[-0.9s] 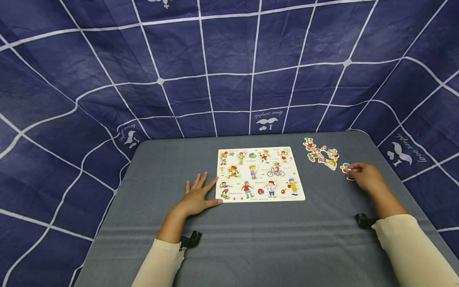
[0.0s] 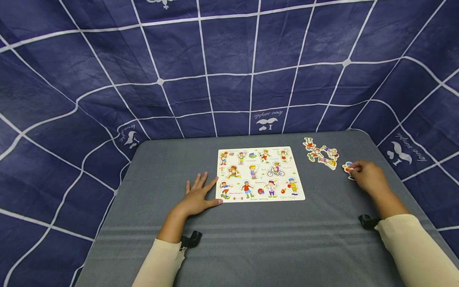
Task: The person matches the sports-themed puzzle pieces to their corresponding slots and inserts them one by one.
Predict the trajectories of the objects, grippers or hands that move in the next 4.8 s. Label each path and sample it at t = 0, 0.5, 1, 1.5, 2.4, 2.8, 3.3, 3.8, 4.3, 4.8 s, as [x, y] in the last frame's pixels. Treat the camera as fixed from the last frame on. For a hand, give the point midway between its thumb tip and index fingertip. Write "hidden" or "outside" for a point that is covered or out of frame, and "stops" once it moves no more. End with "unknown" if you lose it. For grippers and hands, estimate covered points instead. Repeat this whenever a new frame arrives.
puzzle piece of child in blue cap with red ball: [349, 170] [350, 169] [342, 169] [330, 170] [312, 174] [303, 177] [296, 184] [293, 185] stops
right hand: [353, 171] [353, 170] [345, 170] [333, 172] [313, 177] [304, 180] [297, 185] [295, 186] stops

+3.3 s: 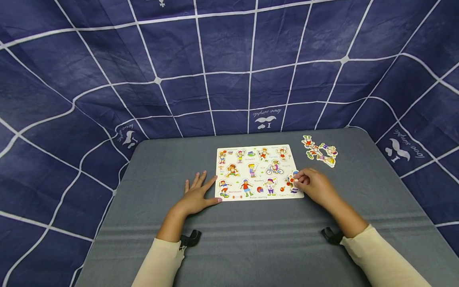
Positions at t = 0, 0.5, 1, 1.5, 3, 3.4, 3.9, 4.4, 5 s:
right hand: [296, 183] [294, 185] [292, 185] [292, 185] [311, 165] [317, 158] [327, 154] [330, 153] [327, 157]

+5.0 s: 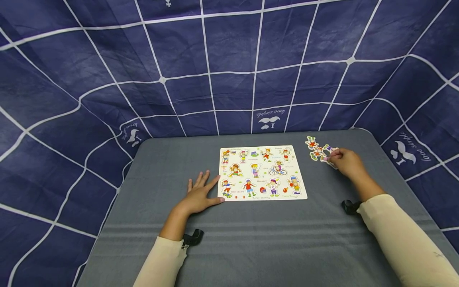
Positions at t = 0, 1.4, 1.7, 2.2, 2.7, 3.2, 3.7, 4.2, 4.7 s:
puzzle piece of baseball player in purple: [330, 161] [330, 158] [331, 158] [329, 158] [321, 159] [313, 160] [302, 160] [290, 160] [279, 163]
right hand: [331, 158] [332, 159] [333, 159] [330, 159] [322, 159] [314, 160] [302, 161] [289, 162] [277, 164]

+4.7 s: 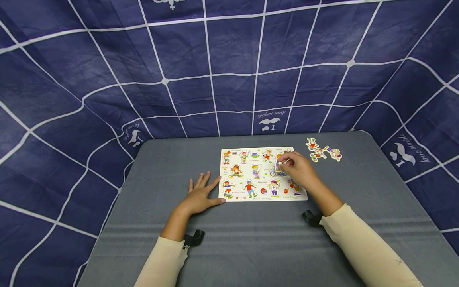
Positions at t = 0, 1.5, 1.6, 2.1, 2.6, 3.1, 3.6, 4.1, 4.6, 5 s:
puzzle piece of baseball player in purple: [280, 163] [256, 170] stops
right hand: [278, 165] [256, 172] [256, 172] [253, 173] [253, 173] [252, 173] [255, 164] [265, 159] [280, 152] [290, 150]

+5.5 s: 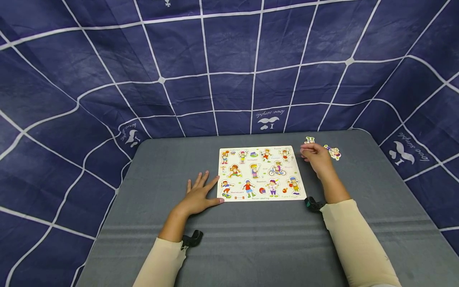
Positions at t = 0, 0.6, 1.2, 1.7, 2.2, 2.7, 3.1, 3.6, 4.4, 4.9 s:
puzzle piece of skateboarder: [315, 153] [315, 153] [315, 153] [314, 154] [315, 155] [316, 152] [316, 152] [312, 153] [290, 157] [274, 161]
right hand: [301, 147] [316, 152] [319, 152] [318, 153] [318, 153] [321, 149] [321, 148] [316, 149] [293, 154] [275, 157]

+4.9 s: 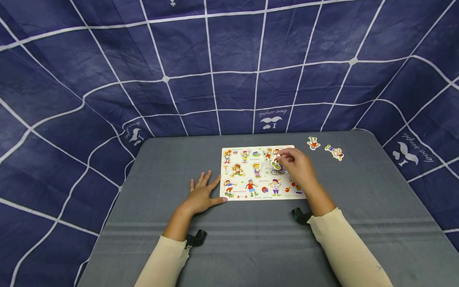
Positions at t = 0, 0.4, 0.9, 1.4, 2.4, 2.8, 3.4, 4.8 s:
puzzle piece of skateboarder: [277, 159] [266, 164] [253, 171] [240, 178] [229, 188] stops
right hand: [277, 156] [265, 161] [250, 169] [235, 176] [225, 186] [225, 187] [226, 187] [232, 166]

